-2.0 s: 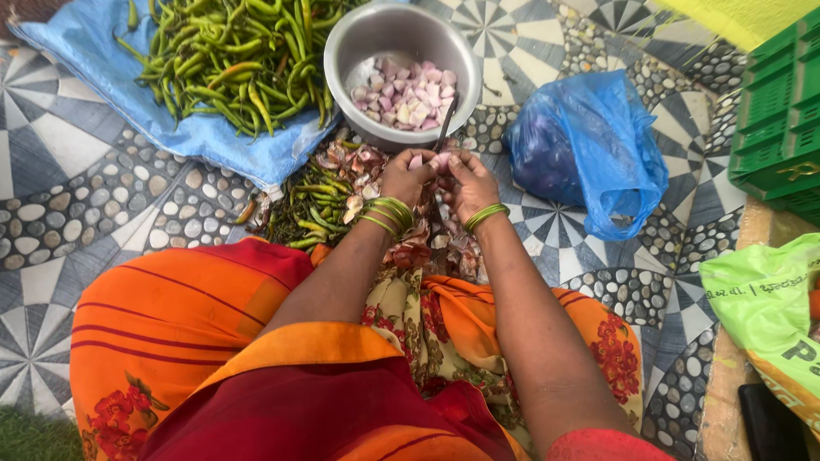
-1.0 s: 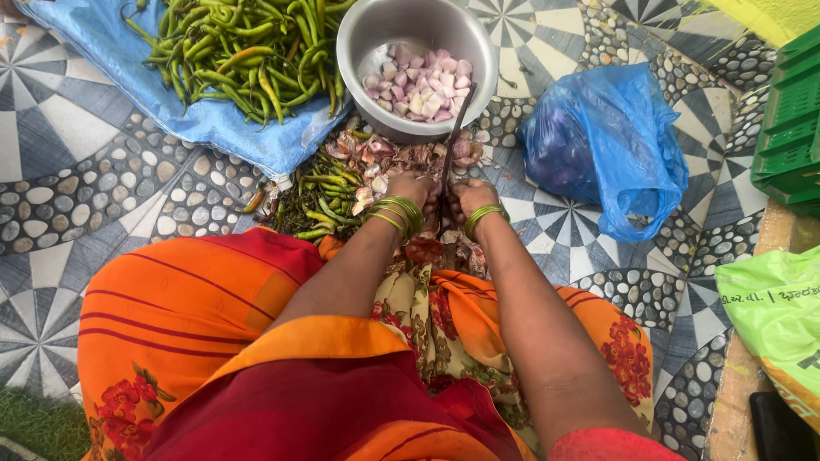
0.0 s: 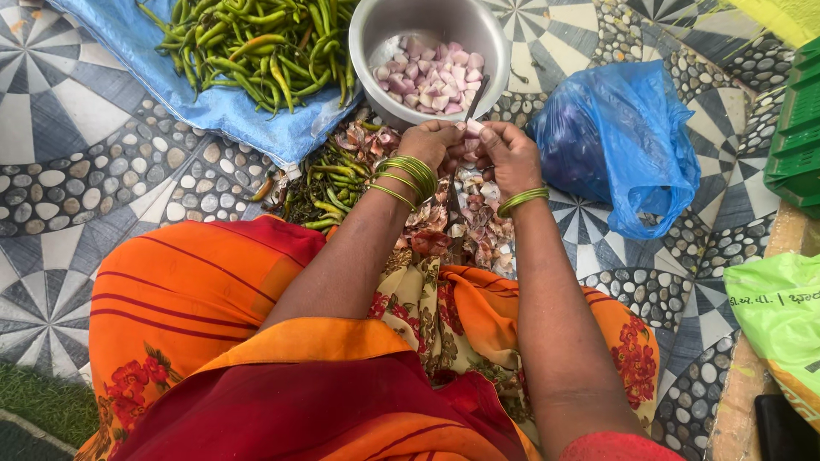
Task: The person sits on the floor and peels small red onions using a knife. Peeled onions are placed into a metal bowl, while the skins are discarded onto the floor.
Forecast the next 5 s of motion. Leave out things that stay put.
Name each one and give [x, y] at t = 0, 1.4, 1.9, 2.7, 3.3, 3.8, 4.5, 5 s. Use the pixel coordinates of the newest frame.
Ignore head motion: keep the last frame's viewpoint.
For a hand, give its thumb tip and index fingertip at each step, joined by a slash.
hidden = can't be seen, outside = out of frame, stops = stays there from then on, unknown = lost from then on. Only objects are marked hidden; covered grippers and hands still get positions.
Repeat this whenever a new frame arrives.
small red onion: hidden hidden [494, 149] [465, 145] [460, 150] [474, 151] [460, 163] [445, 160]
left hand: [458, 130]/[461, 130] [411, 32]/[404, 44] [459, 138]/[460, 138] [461, 150]/[465, 140] [448, 136]/[464, 140] [455, 166]/[457, 152] [455, 173]/[452, 155] [443, 162]/[436, 151]
right hand: [479, 133]/[476, 131] [486, 136]/[485, 124] [489, 158]/[494, 134] [473, 157]/[473, 147] [474, 173]/[484, 162] [485, 155]/[481, 136] [473, 154]/[467, 164] [468, 155]/[472, 157]

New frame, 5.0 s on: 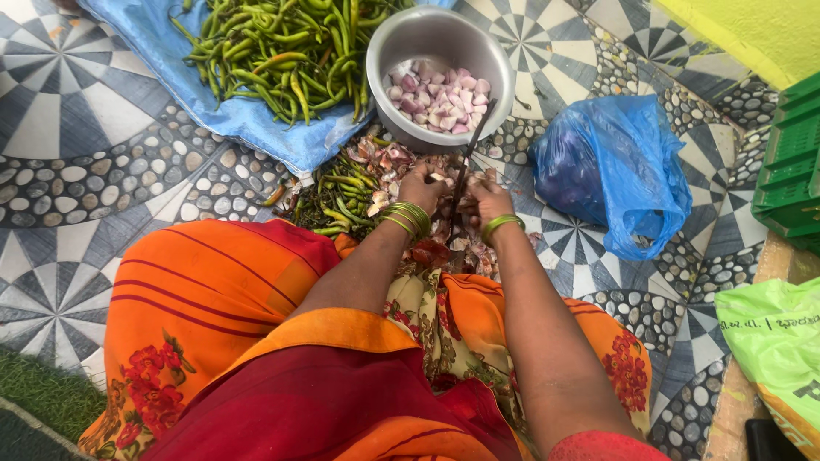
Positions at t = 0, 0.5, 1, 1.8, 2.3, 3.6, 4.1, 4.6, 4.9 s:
small red onion: [448, 183] [473, 164] [479, 154] [477, 165] [475, 171] [469, 168] [472, 164] hidden hidden
left hand: [447, 184]/[441, 175] [475, 169]/[472, 149] [474, 160]/[476, 145] [457, 182]/[453, 186] [472, 183]/[470, 170] [470, 175]/[471, 166] [469, 169]/[471, 158] [461, 190]/[457, 189] [438, 116]/[430, 90]
right hand: [470, 179]/[473, 182] [482, 164]/[479, 158] [497, 147]/[484, 147] [477, 173]/[480, 174] [495, 163]/[487, 170] [485, 165]/[480, 168] [484, 169]/[479, 165] [474, 189]/[472, 190] [490, 165]/[504, 134]

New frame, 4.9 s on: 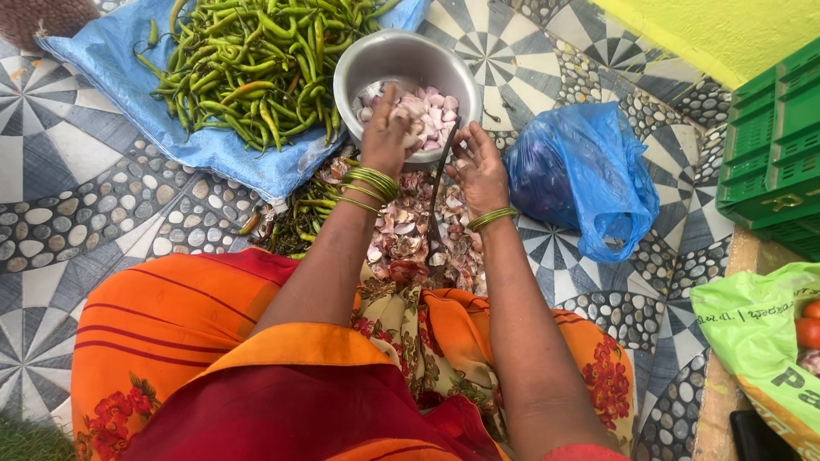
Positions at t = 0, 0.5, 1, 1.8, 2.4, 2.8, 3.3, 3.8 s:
small pale onion piece: hidden [418, 145] [456, 168] [450, 175] [445, 168] [443, 164] [439, 161] hidden
left hand: [404, 117]/[394, 90] [413, 146]/[404, 120] [441, 164]/[443, 162] [426, 179]/[423, 175] [425, 193]/[428, 186] [438, 173]/[439, 163] [437, 161]/[439, 156] [428, 158]/[427, 164]
right hand: [461, 163]/[474, 130] [456, 171]/[471, 121] [457, 172]/[454, 162] [463, 171]/[460, 165] [444, 186]/[443, 184] [450, 166]/[448, 164] [453, 163]/[452, 159] [455, 166]/[454, 162]

